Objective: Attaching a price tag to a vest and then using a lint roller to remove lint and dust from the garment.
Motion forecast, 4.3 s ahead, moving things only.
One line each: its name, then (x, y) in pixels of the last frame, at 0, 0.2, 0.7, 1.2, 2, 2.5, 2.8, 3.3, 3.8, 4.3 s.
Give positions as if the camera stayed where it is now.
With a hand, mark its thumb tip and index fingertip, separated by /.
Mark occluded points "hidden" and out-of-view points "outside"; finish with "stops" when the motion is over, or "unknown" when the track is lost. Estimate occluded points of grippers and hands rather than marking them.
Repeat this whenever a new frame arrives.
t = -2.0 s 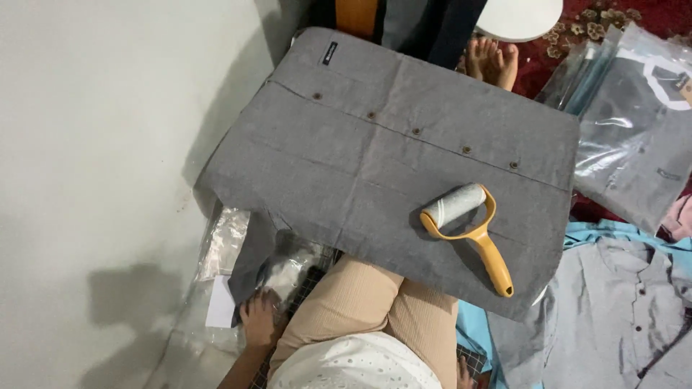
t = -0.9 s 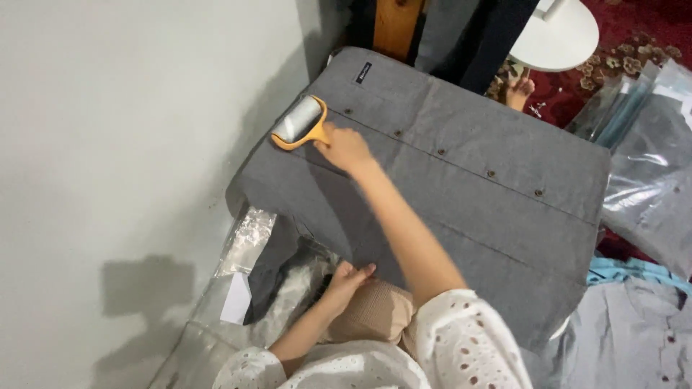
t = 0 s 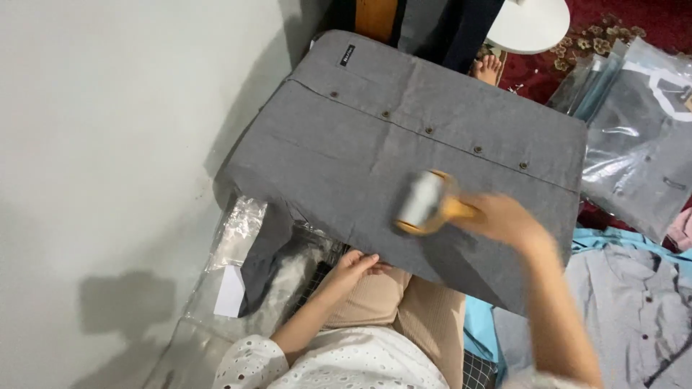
lint roller with orange handle: (441, 207) (313, 159) (441, 212) (488, 234) (419, 155) (530, 206) (598, 231) (404, 99) (599, 184) (359, 69)
gray button shirt with white collar: (405, 168) (407, 170) (404, 173) (406, 176) (402, 207) stops
left hand: (374, 258)/(373, 261) (373, 262)/(372, 265) (366, 263)/(360, 266) (379, 269)/(378, 260) (352, 352)/(347, 322) (332, 307)/(327, 320) (415, 240)/(421, 211) (421, 229)/(418, 197) (420, 226)/(418, 194) (421, 225)/(422, 191)
right hand: (457, 225)/(456, 210) (327, 170)/(333, 162) (457, 230)/(458, 220) (501, 256)/(499, 224) (423, 157)/(431, 168) (531, 209)/(550, 239) (612, 234)/(620, 259) (409, 103)/(415, 122) (612, 183)/(634, 208) (362, 72)/(375, 89)

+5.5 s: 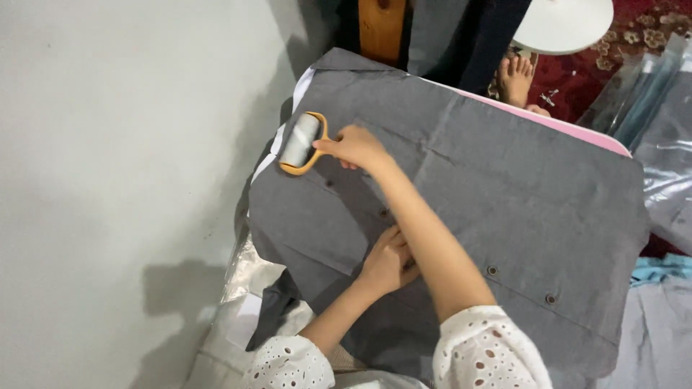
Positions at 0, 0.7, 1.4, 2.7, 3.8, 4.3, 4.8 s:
lint roller with orange handle: (314, 146) (561, 202) (417, 142) (431, 137) (475, 209) (536, 184) (503, 224)
gray button shirt with white collar: (427, 229) (447, 232) (441, 241) (437, 240) (437, 240) (460, 205) (452, 218)
left hand: (427, 259)/(421, 252) (462, 274)/(461, 230) (497, 317)/(495, 272) (492, 309)/(491, 263) (426, 265)/(429, 237) (460, 218)/(454, 178) (340, 167)/(337, 145)
right hand: (320, 145)/(343, 160) (569, 200)/(581, 207) (425, 136)/(436, 145) (438, 136)/(442, 148) (478, 205)/(495, 214) (549, 182)/(564, 184) (520, 215)/(526, 233)

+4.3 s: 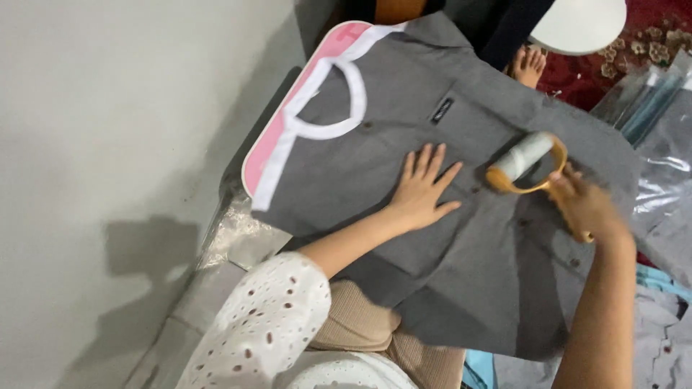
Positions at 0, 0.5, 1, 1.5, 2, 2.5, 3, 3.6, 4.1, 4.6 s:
lint roller with orange handle: (538, 175) (500, 213) (344, 140) (501, 283) (298, 171) (575, 338) (470, 220) (515, 226) (486, 256) (448, 236)
gray button shirt with white collar: (460, 189) (450, 201) (450, 201) (450, 201) (450, 201) (450, 201) (450, 201) (443, 190) (438, 184) (438, 184)
left hand: (457, 203)/(457, 162) (341, 137)/(341, 114) (300, 154)/(291, 135) (289, 156)/(290, 138) (258, 144)/(273, 132) (320, 171)/(317, 147) (357, 198)/(357, 168) (370, 160)/(371, 129) (363, 157)/(365, 125) (358, 153)/(360, 126)
right hand: (553, 173)/(567, 177) (520, 203)/(523, 222) (356, 136)/(375, 147) (526, 281)/(527, 287) (317, 173)/(335, 182) (581, 335)/(596, 375) (470, 223)/(475, 240) (515, 227)/(522, 243) (488, 257)/(508, 281) (451, 239)/(464, 258)

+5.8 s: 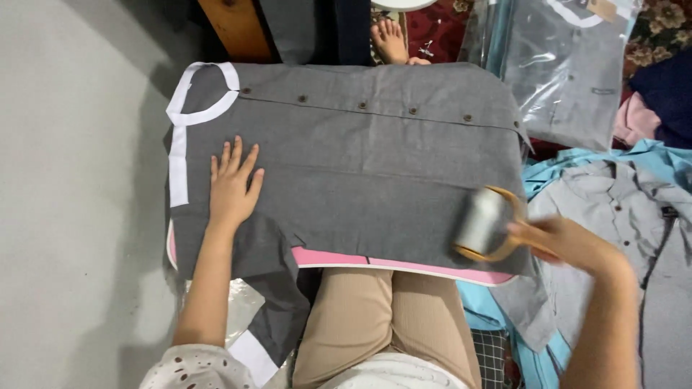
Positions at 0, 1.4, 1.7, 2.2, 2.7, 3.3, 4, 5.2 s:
lint roller with orange handle: (502, 229) (465, 146) (554, 216) (561, 282) (558, 363) (558, 363) (558, 363) (593, 271)
gray button shirt with white collar: (341, 171) (379, 169) (375, 172) (375, 172) (375, 171) (361, 170) (365, 171) (373, 162)
left hand: (261, 170)/(258, 148) (237, 187)/(231, 161) (237, 186)/(231, 161) (237, 221)/(244, 213) (269, 280)/(276, 276) (268, 255)/(261, 251) (242, 175)/(230, 173) (214, 229)/(170, 222)
right hand: (507, 222)/(536, 256) (456, 141)/(469, 171) (565, 212)/(566, 238) (555, 272)/(547, 286) (360, 345)/(358, 335) (246, 348)/(268, 310) (508, 281)/(490, 265) (589, 271)/(584, 282)

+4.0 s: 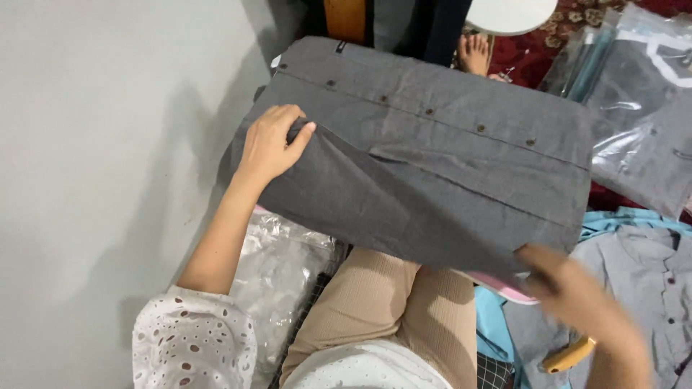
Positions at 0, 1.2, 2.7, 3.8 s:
lint roller with orange handle: (578, 348) (631, 317) (421, 183) (540, 211)
left hand: (309, 125)/(299, 123) (270, 178)/(238, 162) (236, 173)/(223, 164) (247, 186)/(244, 171)
right hand: (529, 283)/(514, 265) (629, 324)/(621, 336) (445, 185)/(475, 205) (547, 208)/(574, 237)

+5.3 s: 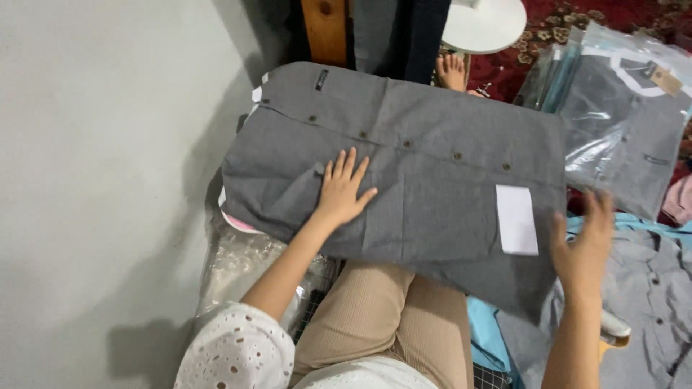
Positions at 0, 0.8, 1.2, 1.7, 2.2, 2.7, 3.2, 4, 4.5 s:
lint roller with orange handle: (611, 337) (611, 337) (611, 337) (611, 337) (611, 337) (611, 337) (611, 337) (539, 200) (465, 179)
gray button shirt with white collar: (395, 184) (378, 208) (358, 228) (356, 257) (365, 257) (388, 235) (356, 239) stops
left hand: (374, 189)/(365, 158) (368, 208)/(363, 194) (389, 213)/(381, 176) (368, 290)/(364, 257) (283, 188)/(276, 166) (262, 133)/(268, 129) (264, 151)/(264, 148) (255, 156)/(255, 149) (251, 153)/(252, 148)
right hand: (555, 220)/(586, 195) (461, 250)/(469, 238) (473, 337)/(461, 332) (412, 153)/(395, 127) (458, 185)/(455, 172) (561, 215)/(557, 198) (604, 335)/(613, 334) (558, 210)/(574, 186) (473, 183)/(492, 177)

